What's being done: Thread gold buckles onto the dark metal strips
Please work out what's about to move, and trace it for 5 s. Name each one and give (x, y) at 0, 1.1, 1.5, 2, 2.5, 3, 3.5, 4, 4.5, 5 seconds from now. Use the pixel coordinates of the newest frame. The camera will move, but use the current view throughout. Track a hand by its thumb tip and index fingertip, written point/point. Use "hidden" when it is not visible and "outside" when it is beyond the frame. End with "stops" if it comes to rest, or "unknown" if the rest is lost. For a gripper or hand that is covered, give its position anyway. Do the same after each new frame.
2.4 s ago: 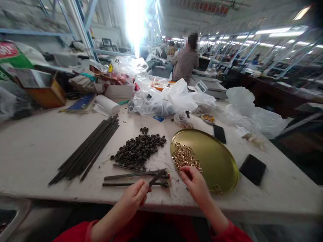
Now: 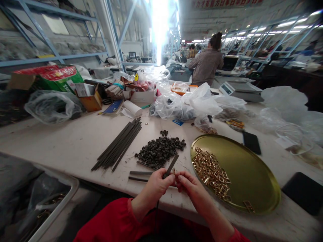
dark flat strip: (169, 171) (169, 175) (169, 176) (170, 180) (170, 175) (170, 175) (172, 178) (175, 181) (176, 185) (170, 187)
gold buckle: (175, 173) (177, 180) (177, 180) (177, 180) (180, 184) (178, 181) (180, 180) (180, 183) (193, 178) (176, 184)
left hand: (176, 176)/(174, 178) (176, 183)/(175, 184) (175, 184)/(174, 184) (179, 185)/(177, 184) (178, 179)/(177, 187) (181, 180)/(174, 183) (181, 184)/(178, 187) (180, 188)/(178, 190) (172, 190)/(177, 191) (173, 190)/(175, 191)
right hand: (178, 176)/(175, 177) (180, 179)/(179, 175) (179, 180)/(178, 176) (179, 184)/(179, 177) (182, 185)/(182, 184) (179, 183)/(176, 181) (182, 183)/(179, 175) (182, 183)/(180, 176) (194, 180)/(195, 172) (177, 184)/(177, 182)

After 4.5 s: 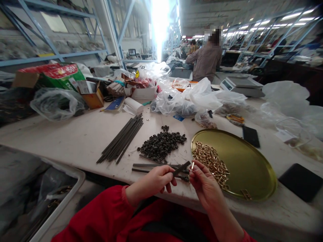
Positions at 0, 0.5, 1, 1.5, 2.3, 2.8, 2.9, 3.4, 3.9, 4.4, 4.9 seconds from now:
dark flat strip: (177, 172) (171, 175) (177, 176) (178, 181) (177, 179) (176, 179) (177, 179) (175, 179) (168, 185) (178, 172) (177, 178)
gold buckle: (192, 166) (177, 173) (175, 180) (180, 180) (181, 177) (198, 177) (198, 179) hidden hidden hidden hidden
left hand: (174, 177)/(178, 178) (174, 177)/(176, 178) (178, 178)/(175, 181) (179, 186)/(177, 186) (176, 182)/(173, 184) (171, 185)/(170, 185) (171, 186)/(170, 186) (162, 181)/(164, 185) (166, 180)/(168, 183) (176, 184)/(171, 189) (174, 182)/(170, 188)
right hand: (194, 167)/(194, 161) (178, 172)/(178, 171) (177, 176)/(178, 184) (183, 175)/(181, 182) (183, 176)/(183, 171) (200, 172)/(198, 169) (201, 170)/(195, 172) (191, 175)/(194, 180) (173, 191)/(175, 197) (184, 169)/(176, 167) (181, 170)/(176, 173)

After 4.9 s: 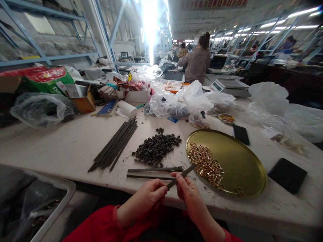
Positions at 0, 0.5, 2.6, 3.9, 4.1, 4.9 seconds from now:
dark flat strip: (173, 183) (171, 183) (158, 185) (176, 176) (172, 178) (157, 175)
left hand: (169, 187)/(166, 194) (168, 187)/(169, 193) (155, 193)/(162, 191) (173, 181)/(177, 183) (175, 180)/(178, 175) (158, 177)/(161, 178)
right hand: (176, 174)/(171, 177) (181, 173)/(182, 184) unknown

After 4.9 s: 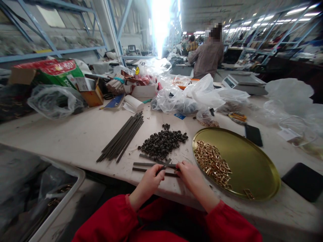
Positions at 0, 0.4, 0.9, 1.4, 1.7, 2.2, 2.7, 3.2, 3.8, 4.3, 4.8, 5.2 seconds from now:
dark flat strip: (163, 169) (163, 171) (169, 168) (171, 170) (171, 172) (173, 175) (168, 172) (169, 174) (169, 174) (169, 171) (171, 175) (171, 177)
gold buckle: hidden hidden (174, 173) (176, 174) (177, 173) (181, 175) (176, 177) (177, 177) (175, 174) (174, 180) stops
left hand: (164, 171)/(166, 173) (163, 174)/(166, 174) (171, 171)/(171, 176) (176, 173)/(176, 177) (175, 175)/(176, 177) (178, 178)/(179, 177) (174, 175)/(174, 177) (174, 176)/(174, 180) (175, 177)/(173, 181) (176, 176)/(174, 182) (175, 179)/(176, 182) (175, 180)/(173, 186)
right hand: (178, 171)/(177, 170) (179, 171)/(178, 172) (176, 171)/(178, 176) (176, 174)/(174, 172) (175, 178)/(171, 172) (183, 174)/(181, 171) (180, 175)/(176, 174) (179, 176)/(179, 169) (178, 178)/(178, 172) (178, 185)/(173, 174) (175, 181)/(175, 173) (175, 182)/(175, 177)

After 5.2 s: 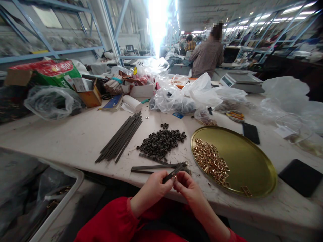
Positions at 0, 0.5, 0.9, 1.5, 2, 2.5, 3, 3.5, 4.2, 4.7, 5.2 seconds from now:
dark flat strip: (170, 176) (171, 177) (169, 180) (176, 178) (176, 177) (175, 179) (175, 185) (175, 184) (174, 179) (169, 179) (172, 180)
gold buckle: (175, 178) (179, 176) (172, 181) (173, 182) (175, 182) (174, 180) (177, 187) (177, 184) (176, 178) (175, 179) (178, 179)
left hand: (173, 179)/(172, 185) (166, 181)/(171, 183) (169, 182)/(172, 183) (176, 181)/(173, 184) (176, 182)/(174, 187) (175, 180)/(173, 185) (175, 185)/(175, 189) (176, 184)/(176, 187) (173, 180)/(175, 182) (170, 181)/(171, 173) (171, 184)/(171, 167)
right hand: (173, 180)/(173, 176) (181, 175)/(179, 168) (174, 180)/(173, 176) (175, 180)/(174, 181) (177, 178)/(176, 183) (183, 184)/(174, 178) (180, 186)/(179, 191) (180, 186)/(179, 188) (181, 181)/(177, 177) (178, 183)/(175, 180) (179, 180)/(178, 180)

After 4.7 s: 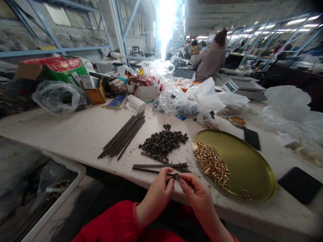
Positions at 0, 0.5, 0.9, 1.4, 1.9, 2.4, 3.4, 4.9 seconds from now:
dark flat strip: (172, 177) (174, 178) (174, 178) (165, 171) (161, 165) (169, 167) (173, 170) (174, 180)
small black loop: hidden hidden hidden hidden (166, 157) (174, 168) (174, 169) hidden
left hand: (172, 179)/(173, 172) (174, 181)/(173, 166) (176, 182)/(179, 169) (170, 171)/(169, 174) (162, 164)/(162, 169) (168, 168)/(169, 172) (173, 169)/(176, 172) (177, 175)/(178, 177)
right hand: (181, 181)/(178, 178) (182, 178)/(180, 178) (179, 179)/(180, 176) (172, 161)/(171, 164) (167, 159)/(168, 160) (177, 164)/(176, 171) (176, 166)/(175, 168) (177, 176)/(175, 168)

